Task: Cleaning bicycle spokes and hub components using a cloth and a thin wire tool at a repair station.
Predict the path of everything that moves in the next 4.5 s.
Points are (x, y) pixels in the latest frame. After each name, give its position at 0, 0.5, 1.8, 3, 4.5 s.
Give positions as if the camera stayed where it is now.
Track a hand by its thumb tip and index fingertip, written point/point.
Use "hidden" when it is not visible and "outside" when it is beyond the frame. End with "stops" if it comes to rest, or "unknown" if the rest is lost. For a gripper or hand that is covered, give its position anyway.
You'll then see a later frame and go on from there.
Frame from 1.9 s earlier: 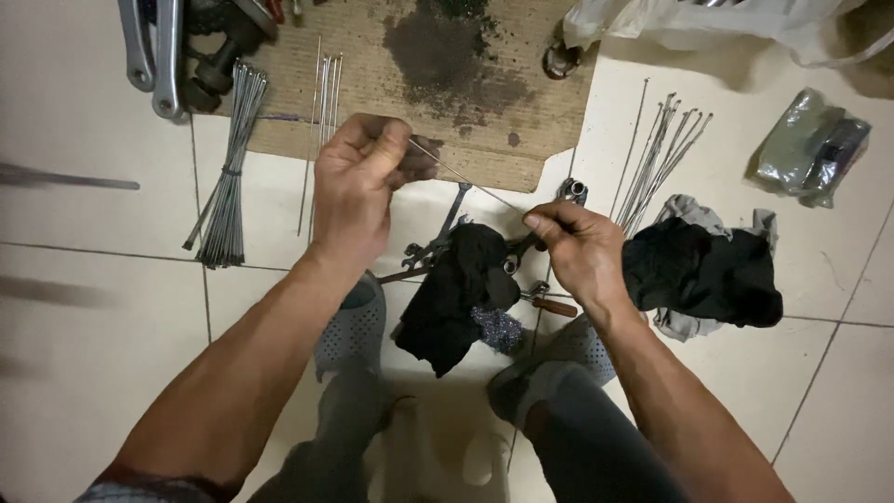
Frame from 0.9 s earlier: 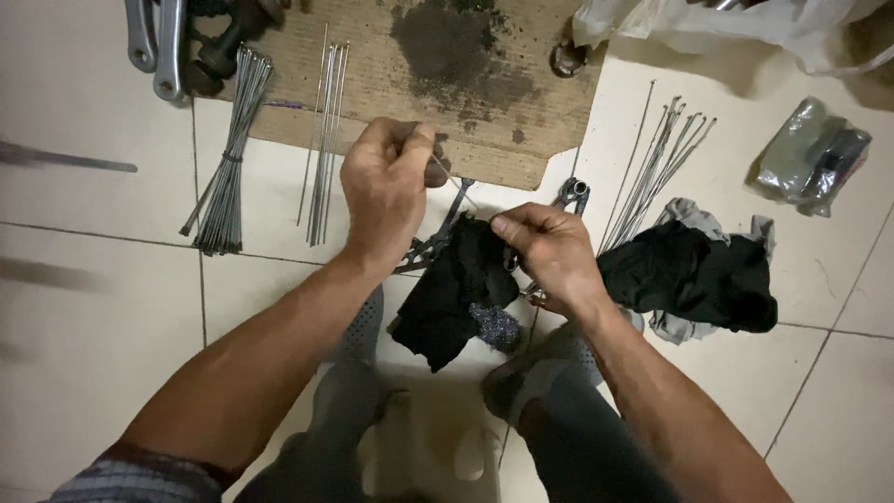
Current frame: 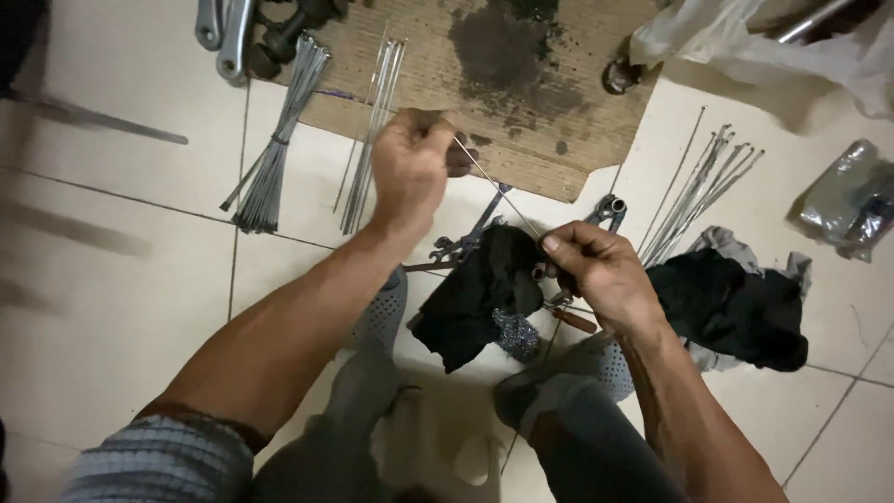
single metal bicycle spoke: (494, 186) (494, 177) (499, 209) (505, 178) (500, 226)
left hand: (450, 117)/(451, 123) (443, 104)/(445, 107) (457, 101)/(464, 98) (458, 110)/(467, 111) (514, 236)/(486, 223)
right hand: (547, 241)/(542, 246) (544, 243)/(530, 228) (523, 271)/(502, 234) (545, 241)/(529, 230) (539, 241)/(525, 232)

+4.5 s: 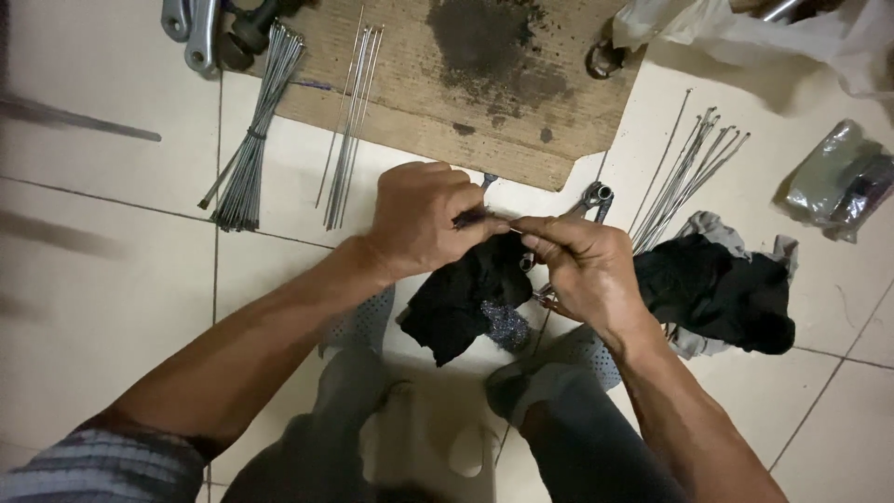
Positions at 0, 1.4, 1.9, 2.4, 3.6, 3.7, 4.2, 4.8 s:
single metal bicycle spoke: (482, 218) (513, 167) (514, 171) (533, 148) (607, 200) (606, 207) (599, 208) (588, 207)
steel wool scrubber: (506, 327) (506, 327) (514, 315) (551, 308) (592, 229) (595, 226) (628, 210) (640, 207)
left hand: (497, 228)/(468, 216) (473, 208)/(471, 209) (479, 219)/(477, 213) (489, 214)/(485, 209) (530, 248)/(540, 245) (529, 252)/(535, 249) (526, 253)/(527, 243) (498, 221)/(506, 224)
right hand: (522, 233)/(507, 224) (552, 319)/(551, 283) (507, 332)/(529, 327) (571, 337)/(536, 280) (548, 234)/(570, 202) (552, 227)/(570, 203) (613, 187)/(625, 165) (633, 190)/(644, 164)

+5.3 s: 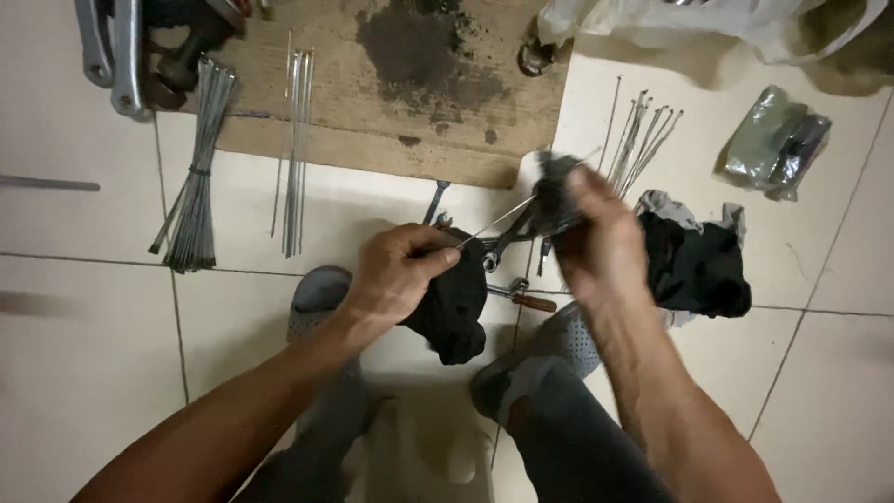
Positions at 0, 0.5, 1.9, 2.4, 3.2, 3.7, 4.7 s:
single metal bicycle spoke: (522, 204) (532, 223) (480, 224) (479, 236) (529, 214) (504, 198) (479, 204)
steel wool scrubber: (557, 194) (578, 206) (469, 256) (480, 250) (557, 205) (598, 197) (529, 230)
left hand: (457, 250)/(458, 242) (465, 276)/(465, 269) (504, 170)/(502, 154) (513, 173)/(516, 165) (473, 260)/(480, 257) (443, 245)/(450, 246) (442, 243)/(442, 245)
right hand: (574, 172)/(569, 156) (584, 175)/(586, 163) (463, 245)/(482, 211) (473, 226)/(491, 206) (554, 176)/(577, 152) (605, 167)/(622, 157) (512, 246)/(546, 203)

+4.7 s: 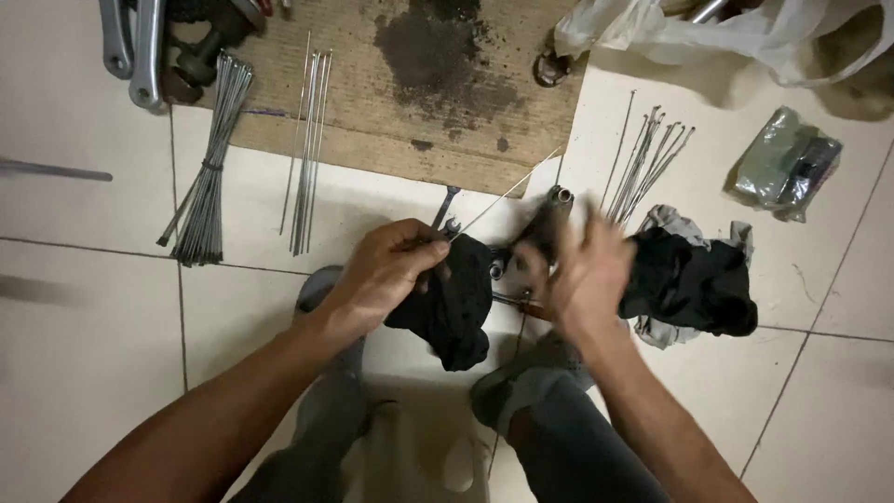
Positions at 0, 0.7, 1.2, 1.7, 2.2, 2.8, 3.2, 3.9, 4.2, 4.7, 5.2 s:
single metal bicycle spoke: (492, 204) (484, 213) (528, 228) (540, 217) (514, 222) (485, 148) (391, 107) (497, 257) (442, 251) (517, 219) (479, 220)
steel wool scrubber: (542, 232) (518, 218) stops
black cleaning cloth: (450, 305) (489, 285) (540, 244) (493, 270) (524, 258) (474, 287) (484, 289) (526, 252) (477, 279) (439, 314) (439, 314)
left hand: (453, 241)/(452, 244) (459, 235)/(462, 236) (449, 267)/(456, 262) (465, 252)/(466, 250) (412, 223)/(418, 231) (466, 200)/(440, 161) (452, 183)/(466, 191) (453, 276)/(458, 282) (420, 226)/(432, 236) (453, 242)/(464, 250) (416, 215)/(416, 222)
right hand: (522, 248)/(559, 206) (516, 273)/(513, 241) (602, 188)/(605, 179) (495, 239)/(506, 209) (613, 212)/(620, 217) (504, 262)/(516, 239) (501, 279)/(512, 239) (578, 192)/(585, 182) (538, 244)/(540, 243) (571, 202)/(579, 175) (557, 224)/(557, 219)

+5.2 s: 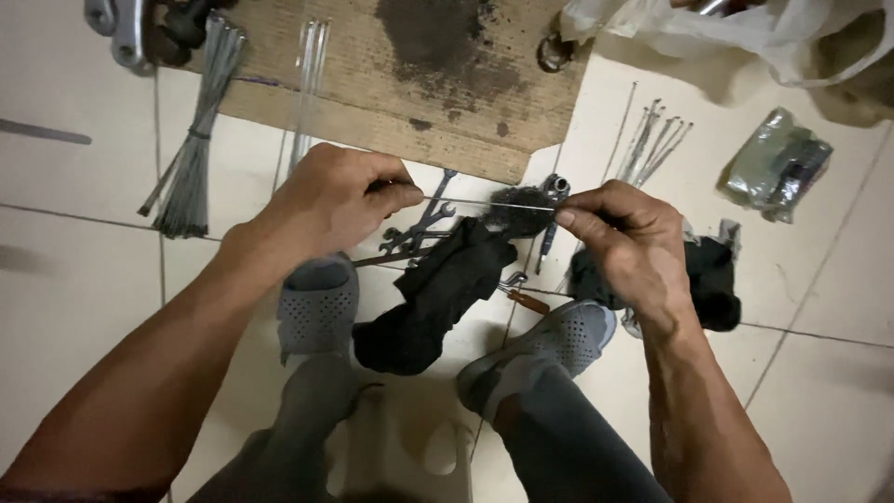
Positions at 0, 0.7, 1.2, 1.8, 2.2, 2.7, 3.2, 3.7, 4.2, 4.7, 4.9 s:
single metal bicycle spoke: (478, 203) (433, 220) (433, 219) (445, 228) (415, 204) (409, 213) (406, 217) (420, 220) (419, 246) (405, 257) (406, 255)
left hand: (413, 195)/(413, 201) (370, 206)/(357, 214) (376, 199)/(364, 210) (431, 225)/(414, 233) (448, 214)/(443, 215) (445, 222)/(440, 222) (440, 223)/(425, 228) (401, 212)/(416, 210) (410, 243)/(418, 233) (387, 253)/(383, 243) (392, 253)/(387, 242)
right hand: (556, 210)/(556, 205) (526, 239)/(516, 239) (514, 233)/(502, 233) (495, 242)/(485, 239) (508, 250)/(506, 243) (485, 249)/(476, 235) (490, 241)/(485, 230) (494, 253)/(482, 246) (474, 263)/(462, 253) (477, 265)/(459, 258) (475, 270)/(458, 265)

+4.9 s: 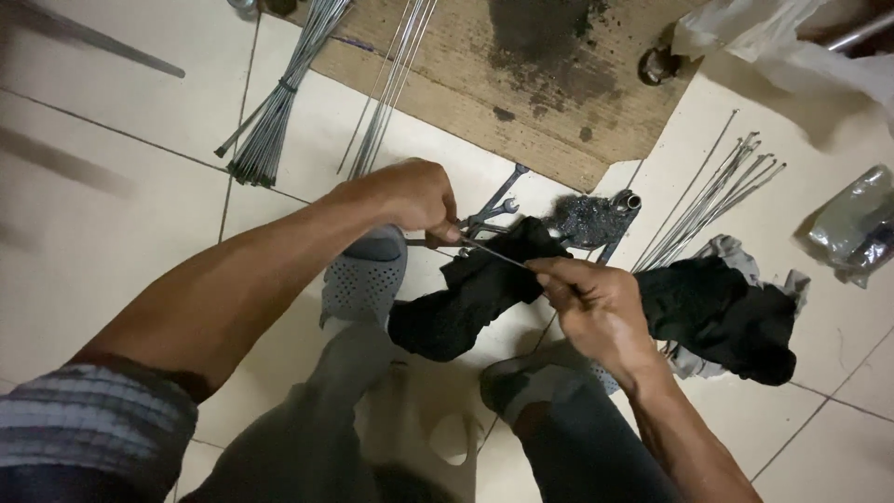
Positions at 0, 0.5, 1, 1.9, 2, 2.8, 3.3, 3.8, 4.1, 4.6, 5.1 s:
single metal bicycle spoke: (472, 243) (462, 252) (389, 83) hidden hidden hidden hidden hidden hidden hidden hidden
single metal bicycle spoke: (694, 180) (694, 180) (694, 180) (694, 180) (694, 180) (707, 191) (596, 152) (669, 174) (562, 186) (548, 176) (545, 177)
small loose bunch of spokes: (390, 89) (390, 89) (390, 89) (390, 87) (386, 92) (391, 107) stops
left hand: (457, 239)/(451, 227) (441, 238)/(441, 236) (383, 149)/(393, 146) (383, 141)/(349, 119) (372, 139)/(360, 137) (437, 171)/(428, 166) (585, 173)/(579, 161) (582, 194)/(589, 185) (591, 198)/(585, 194) (601, 202)/(582, 202) (594, 202)/(575, 207)
right hand: (544, 272)/(527, 263) (542, 277)/(525, 265) (614, 225)/(652, 198) (626, 247)/(653, 261) (627, 248)/(651, 258) (642, 248)/(642, 248) (553, 266)/(559, 268) (669, 202)/(755, 135) (650, 206)/(665, 207) (644, 211)/(656, 213) (642, 210)/(642, 219)

